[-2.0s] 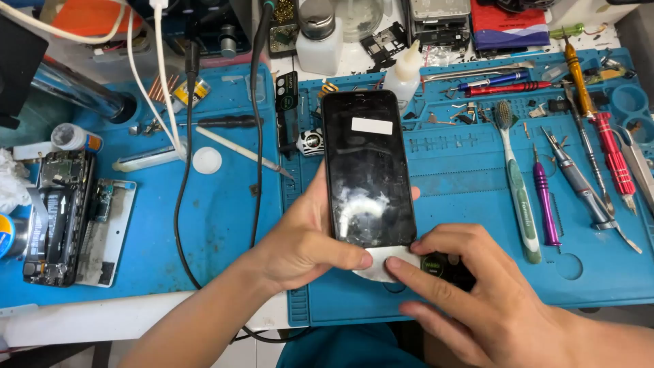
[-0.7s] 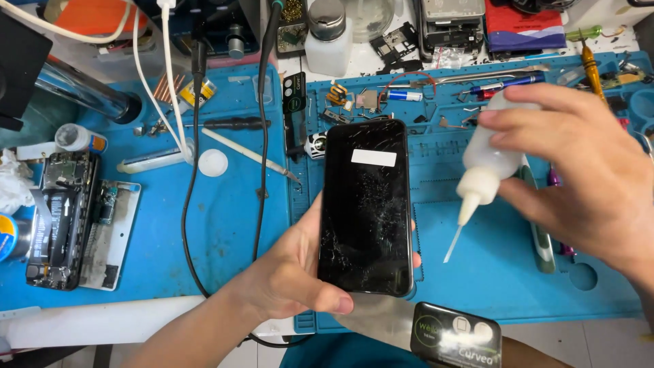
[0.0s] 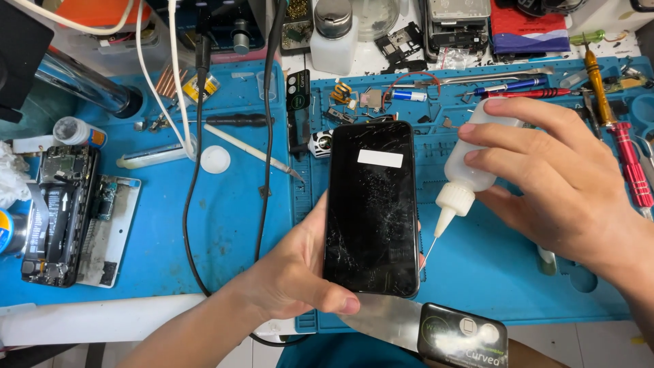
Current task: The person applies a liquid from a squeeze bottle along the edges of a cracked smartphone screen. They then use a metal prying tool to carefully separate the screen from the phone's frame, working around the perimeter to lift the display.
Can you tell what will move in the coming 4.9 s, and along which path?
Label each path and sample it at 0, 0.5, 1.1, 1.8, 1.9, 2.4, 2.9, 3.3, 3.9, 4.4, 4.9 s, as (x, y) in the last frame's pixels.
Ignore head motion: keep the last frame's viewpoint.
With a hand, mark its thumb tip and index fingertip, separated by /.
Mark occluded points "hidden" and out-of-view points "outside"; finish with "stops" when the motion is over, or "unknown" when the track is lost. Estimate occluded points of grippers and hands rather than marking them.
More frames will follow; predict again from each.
black smartphone with cracked screen: (372, 210) (373, 212) (377, 216) (381, 218) (382, 218) (382, 221) (384, 222) (385, 221) (384, 215) (383, 215) (388, 225)
translucent squeeze bottle with needle tip: (475, 153) (482, 155) (491, 149) (494, 142) (496, 140) (500, 130) (505, 119) (519, 109) (468, 140) stops
curved metal prying blade with black label: (423, 327) (424, 329) (426, 336) (428, 337) (428, 337) (428, 341) (429, 341) (430, 342) (430, 330) (429, 325) (428, 342)
left hand: (356, 303)/(384, 175) (356, 307)/(393, 186) (360, 311)/(394, 187) (363, 311)/(397, 188) (364, 310)/(395, 186) (364, 312)/(398, 191) (366, 315)/(401, 193) (365, 313)/(399, 190) (371, 308)/(387, 190) (377, 305)/(385, 177) (379, 316)/(390, 182)
right hand: (461, 176)/(473, 158) (463, 175)/(479, 155) (468, 173)/(483, 155) (475, 158)/(487, 148) (476, 155)/(487, 146) (479, 144)/(492, 137) (482, 128)/(499, 119) (502, 129)/(530, 88) (458, 166)/(480, 126) (505, 203)/(516, 182) (486, 221)/(437, 198)

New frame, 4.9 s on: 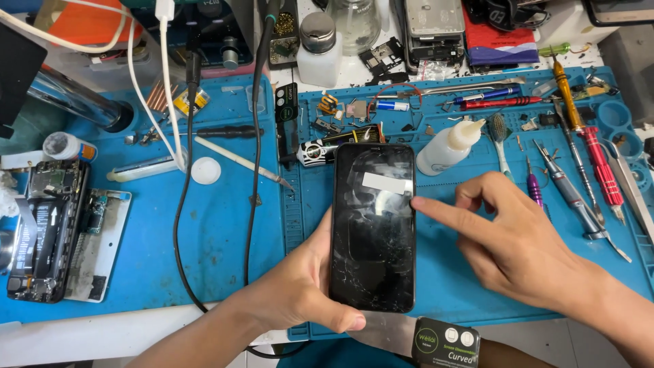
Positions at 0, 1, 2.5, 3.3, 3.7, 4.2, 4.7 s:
translucent squeeze bottle with needle tip: (446, 149) (446, 149) (417, 175) (384, 172) (381, 175) (378, 174) (370, 171)
curved metal prying blade with black label: (414, 337) (415, 322) (402, 331) (401, 314) (399, 315) stops
left hand: (365, 313)/(375, 186) (363, 306)/(370, 187) (351, 324)/(386, 197) (339, 273)/(375, 189) stops
right hand: (468, 221)/(420, 201) (478, 270)/(424, 275) (423, 189)/(418, 159) (396, 170)/(386, 170) (395, 171)/(384, 174) (388, 171)/(382, 175) (383, 169)/(374, 174)

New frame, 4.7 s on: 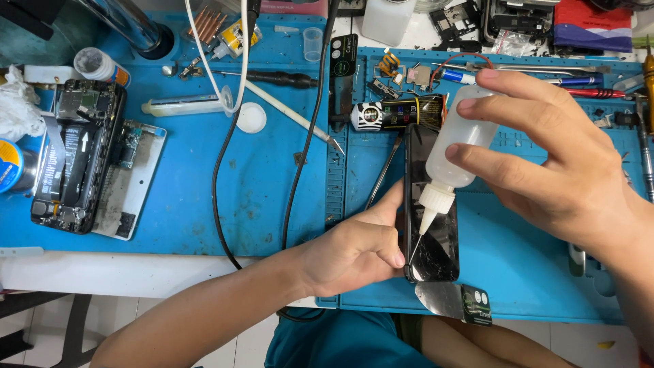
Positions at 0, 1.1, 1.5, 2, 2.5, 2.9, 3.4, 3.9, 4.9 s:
black smartphone with cracked screen: (431, 208) (436, 209) (439, 211) (441, 205) (431, 181) (420, 171) (407, 160) (403, 161) (409, 161)
translucent squeeze bottle with needle tip: (460, 146) (454, 102) (462, 69) (531, 54) (531, 136) stops
curved metal prying blade with black label: (457, 301) (461, 303) (464, 304) (464, 303) (472, 278) (474, 262) (450, 246) (446, 242) (454, 245)
left hand: (404, 255)/(448, 169) (409, 256)/(448, 172) (410, 258)/(447, 171) (404, 255)/(446, 170) (393, 234)/(431, 156) (388, 226)/(419, 140) (381, 204)/(408, 131) (372, 194)/(405, 143) (429, 261)/(411, 141)
right hand: (470, 146)/(459, 151) (470, 98)/(453, 103) (489, 57)/(458, 70) (501, 90)/(557, 33) (512, 165)/(543, 125) (546, 232)/(613, 189) (459, 266)/(443, 248) (452, 255)/(438, 241) (454, 256)/(441, 243)

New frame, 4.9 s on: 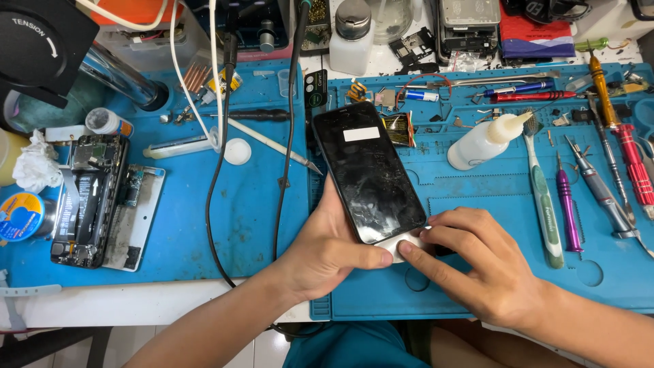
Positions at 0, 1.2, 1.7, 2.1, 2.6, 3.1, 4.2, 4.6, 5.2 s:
black smartphone with cracked screen: (369, 172) (395, 192) (396, 192) (414, 194) (400, 193) (395, 187) (419, 215) (418, 220) (418, 226)
curved metal prying blade with black label: (417, 243) (443, 269) (441, 273) (458, 277) (443, 274) (441, 269) (441, 306) (435, 313) (433, 319)
left hand: (392, 259)/(373, 155) (409, 268)/(378, 166) (407, 268)/(384, 165) (431, 268)/(393, 169) (410, 268)/(390, 168) (406, 265)/(379, 161) (410, 296)/(410, 179) (404, 301)/(415, 184) (402, 300)/(421, 195)
right hand: (421, 254)/(405, 243) (637, 165)/(634, 159) outside/(653, 161) (647, 173)/(644, 178) (615, 174)/(613, 161) (548, 241)/(543, 235) (443, 271)/(430, 253) (445, 269)/(428, 248) (454, 241)/(433, 230)

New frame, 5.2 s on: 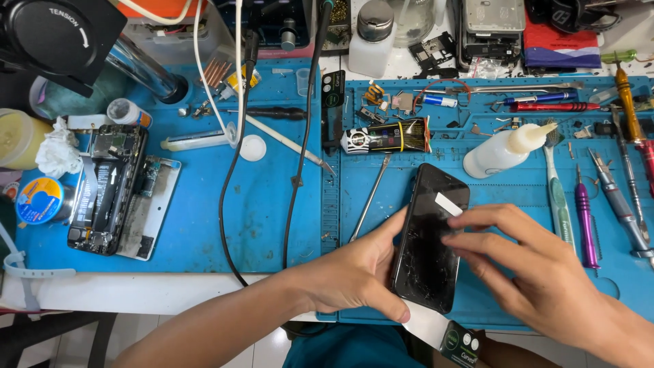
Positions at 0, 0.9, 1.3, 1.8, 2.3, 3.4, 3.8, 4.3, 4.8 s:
black smartphone with cracked screen: (431, 238) (430, 255) (438, 279) (473, 254) (479, 253) (485, 262) (484, 262) (476, 261) (468, 266)
curved metal prying blade with black label: (442, 333) (434, 351) (422, 362) (390, 292) (401, 261) (393, 246) (394, 282) (382, 295) (379, 303)
left hand: (413, 313)/(435, 206) (404, 320)/(434, 216) (400, 332)/(449, 269) (406, 253)/(424, 225) (429, 225)/(430, 220) (415, 244)/(417, 220) (419, 245)/(421, 240) (420, 246)/(417, 247) (413, 245)/(407, 246)
right hand: (468, 255)/(446, 243) (467, 271)/(432, 242) (452, 308)/(397, 243) (460, 278)/(455, 210) (461, 281)/(477, 209) (471, 291)/(473, 222) (474, 297)/(476, 215) (463, 291)/(470, 216) (456, 293)/(461, 221)

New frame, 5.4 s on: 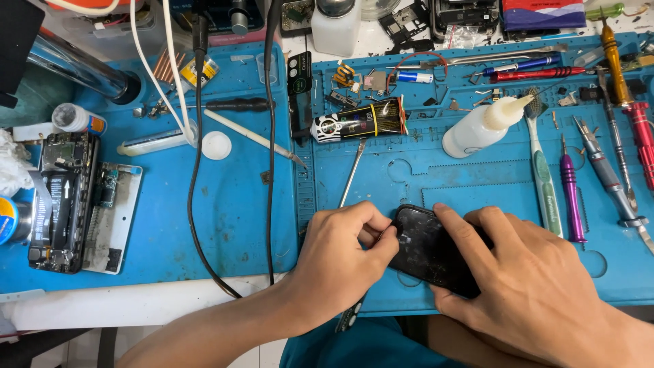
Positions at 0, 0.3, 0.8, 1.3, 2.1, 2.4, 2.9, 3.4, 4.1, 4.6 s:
curved metal prying blade with black label: (358, 302) (362, 292) (339, 302) (350, 300) (361, 281) (363, 279) (367, 273) (372, 268) (364, 263) (358, 261)
left hand: (396, 229)/(393, 236) (396, 224)/(391, 240) (408, 223)/(392, 241) (401, 217)/(391, 237) (398, 231)/(398, 242) (396, 231)/(395, 247) (396, 227)/(402, 226) (400, 228)/(404, 215) (411, 240)/(413, 241) (400, 237)/(409, 230)
right hand: (442, 278)/(442, 207) (442, 279)/(442, 207) (438, 285)/(440, 207) (441, 286)/(438, 206) (436, 282)/(442, 206) (436, 283)/(442, 207) (443, 283)/(444, 204) (444, 284)/(443, 200) (438, 288)/(444, 197) (397, 213)/(388, 176)

